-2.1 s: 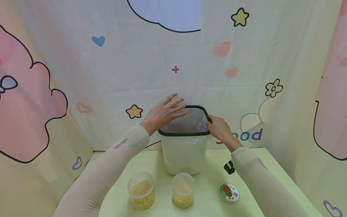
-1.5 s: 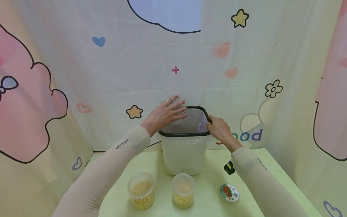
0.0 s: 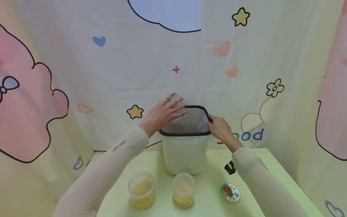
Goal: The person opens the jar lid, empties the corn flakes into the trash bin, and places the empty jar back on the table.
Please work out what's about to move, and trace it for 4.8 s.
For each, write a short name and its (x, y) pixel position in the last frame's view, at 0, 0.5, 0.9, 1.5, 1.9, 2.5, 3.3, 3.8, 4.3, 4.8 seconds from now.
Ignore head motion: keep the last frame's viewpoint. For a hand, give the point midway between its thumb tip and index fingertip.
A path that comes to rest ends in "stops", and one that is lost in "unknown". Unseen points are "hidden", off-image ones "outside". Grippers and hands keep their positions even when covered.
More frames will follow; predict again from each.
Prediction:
small clear plastic jar: (175, 108) (176, 108) (176, 108) (174, 109) (173, 109) (172, 108) (171, 112) (172, 119) (174, 134) (181, 146)
left hand: (176, 113) (176, 113) (177, 111) (174, 108) (171, 107) (168, 107) (170, 113) (171, 119) (173, 132) (181, 143)
right hand: (208, 117) (208, 117) (207, 118) (207, 115) (205, 116) (202, 118) (202, 125) (202, 131) (204, 139) (208, 146)

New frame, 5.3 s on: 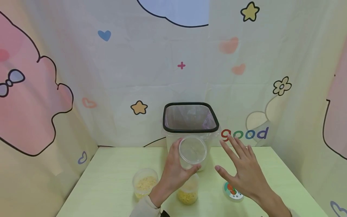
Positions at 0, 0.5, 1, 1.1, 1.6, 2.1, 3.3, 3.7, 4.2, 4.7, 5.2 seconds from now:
small clear plastic jar: (192, 153) (197, 160) (201, 164) (203, 165) (213, 171) (223, 177) (223, 182) (222, 183) stops
left hand: (192, 149) (197, 156) (201, 160) (202, 161) (211, 167) (219, 173) (219, 179) (218, 180) (217, 180) (220, 176) (222, 169)
right hand: (217, 152) (221, 159) (225, 166) (226, 167) (232, 174) (239, 177) (238, 179) (239, 181) (237, 181) (237, 178) (239, 177)

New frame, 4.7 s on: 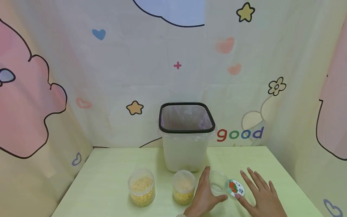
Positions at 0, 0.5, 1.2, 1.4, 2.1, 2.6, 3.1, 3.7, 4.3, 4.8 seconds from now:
left hand: (216, 176) (218, 170) (213, 171) (212, 173) (201, 177) (193, 178) (186, 176) (181, 175) (183, 178) (185, 179)
right hand: (233, 177) (235, 176) (231, 172) (229, 172) (216, 171) (207, 170) (200, 171) stops

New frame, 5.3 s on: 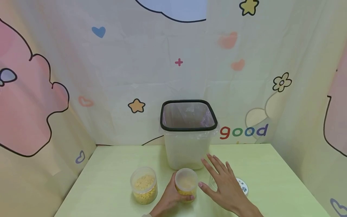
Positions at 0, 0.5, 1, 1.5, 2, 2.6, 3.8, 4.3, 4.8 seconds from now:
small clear jar of corn flakes: (186, 187) (185, 184) (184, 178) (183, 177) (181, 177) (180, 176) (181, 177) (180, 176) (180, 174)
translucent plastic jar lid: (187, 180) (187, 177) (188, 174) (190, 174) (190, 174) (190, 174) (192, 176) (191, 175) (190, 172)
left hand: (188, 178) (189, 175) (188, 171) (188, 171) (188, 170) (188, 171) (188, 171) (189, 170) (188, 167)
right hand: (199, 167) (195, 165) (189, 163) (184, 164) (184, 164) (184, 168) (185, 171) (184, 169) (183, 161)

